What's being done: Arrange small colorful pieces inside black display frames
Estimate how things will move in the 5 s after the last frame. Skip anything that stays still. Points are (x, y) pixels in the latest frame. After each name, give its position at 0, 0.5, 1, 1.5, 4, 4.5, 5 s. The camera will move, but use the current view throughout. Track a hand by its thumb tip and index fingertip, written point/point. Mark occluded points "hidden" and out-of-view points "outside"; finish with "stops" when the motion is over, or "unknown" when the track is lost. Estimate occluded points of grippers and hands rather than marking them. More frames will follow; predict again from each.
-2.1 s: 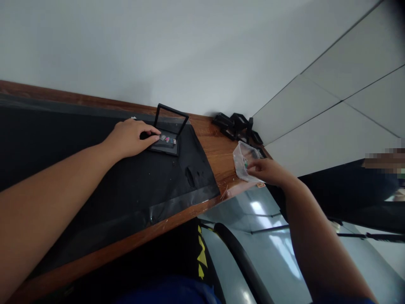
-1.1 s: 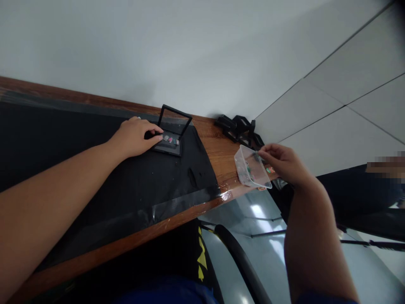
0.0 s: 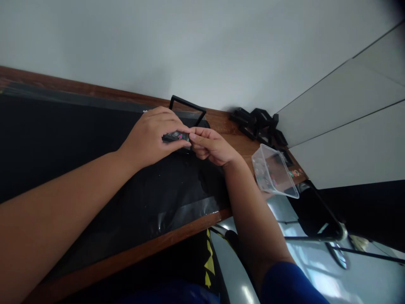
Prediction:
left hand: (189, 138)/(192, 134) (190, 135)/(187, 135) (191, 135)/(183, 138) (185, 131)/(177, 130) (153, 145)/(151, 142) (164, 138)/(159, 135) (168, 140)/(166, 140)
right hand: (185, 134)/(190, 140) (183, 136)/(186, 139) (181, 135)/(189, 140) (187, 122)/(193, 132) outside (181, 225)/(176, 226) (188, 243)/(178, 244)

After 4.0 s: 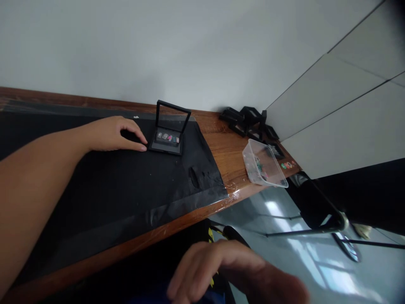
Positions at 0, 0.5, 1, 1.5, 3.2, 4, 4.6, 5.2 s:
left hand: (144, 147)/(144, 145) (155, 140)/(150, 137) (159, 141)/(157, 143) (157, 145)/(156, 145) unknown
right hand: outside/(177, 296) (178, 224)/(175, 225) (186, 240)/(176, 242) (272, 163)/(269, 157) (170, 145)/(168, 146) (170, 147)/(167, 144) stops

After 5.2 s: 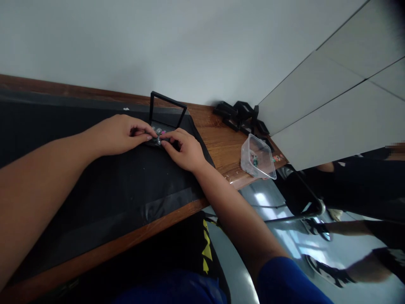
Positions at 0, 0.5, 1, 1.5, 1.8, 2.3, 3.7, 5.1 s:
left hand: (151, 136)/(153, 138) (152, 130)/(149, 131) (155, 140)/(149, 138) (156, 138)/(151, 134) (154, 137)/(151, 135) (153, 134)/(153, 134) (148, 125)/(145, 126) (151, 128)/(147, 132)
right hand: (161, 142)/(158, 139) (158, 140)/(161, 146) (157, 144)/(156, 141) (159, 146)/(156, 145) (158, 148)/(155, 143) (256, 140)/(252, 143) (253, 168)/(245, 168) (255, 153)/(252, 154)

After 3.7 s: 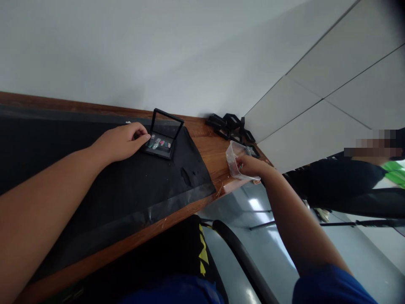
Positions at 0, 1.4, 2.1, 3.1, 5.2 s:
pale press-on nail: hidden (241, 158) (156, 141) (154, 147) (154, 147)
left hand: (148, 136)/(145, 137) (151, 139)/(146, 142) (157, 146)/(152, 143) (150, 146)/(146, 143) (152, 149)/(145, 142)
right hand: (242, 173)/(235, 172) (243, 158)/(241, 160) (159, 142)/(156, 143) (164, 149)/(166, 149) unknown

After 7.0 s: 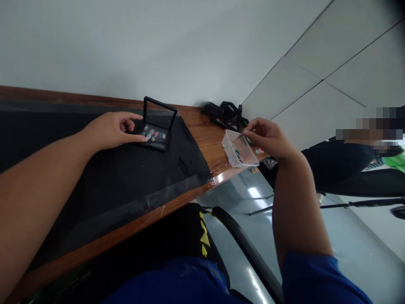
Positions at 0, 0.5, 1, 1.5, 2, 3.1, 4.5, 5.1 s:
silver-gray press-on nail: (242, 133) (163, 168) (161, 166) (163, 133) (156, 138) (155, 141) stops
left hand: (148, 138)/(141, 121) (150, 142)/(144, 133) (151, 142)/(145, 132) (151, 142)/(145, 132) (150, 141)/(146, 131) (149, 141)/(146, 134) (151, 141)/(147, 138) (145, 128)/(142, 129)
right hand: (238, 134)/(245, 133) (158, 148)/(165, 140) (157, 173)/(158, 167) (157, 138)/(161, 138) (154, 135)/(154, 137) (158, 145)/(154, 146) (201, 125)/(204, 134) (241, 162)/(243, 162)

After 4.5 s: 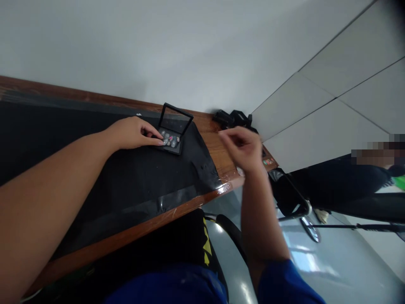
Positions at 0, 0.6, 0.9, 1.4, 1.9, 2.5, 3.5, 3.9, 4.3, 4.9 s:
small dark press-on nail: hidden hidden hidden (255, 143) (179, 139) (181, 141) (176, 145) stops
left hand: (165, 143)/(160, 139) (161, 131)/(156, 130) (159, 130)/(155, 132) (163, 133)/(157, 133) (162, 135)/(159, 134) (162, 136)/(159, 133) (161, 135)/(158, 133) (161, 136)/(158, 133) (160, 135)/(157, 132) (160, 140)/(157, 133)
right hand: (216, 133)/(218, 141) (248, 171)/(251, 171) (251, 171)/(252, 172) (249, 145)/(259, 148) (178, 139)/(179, 139) (181, 141)/(179, 141) (181, 146)/(173, 148) (174, 145)/(174, 147) stops

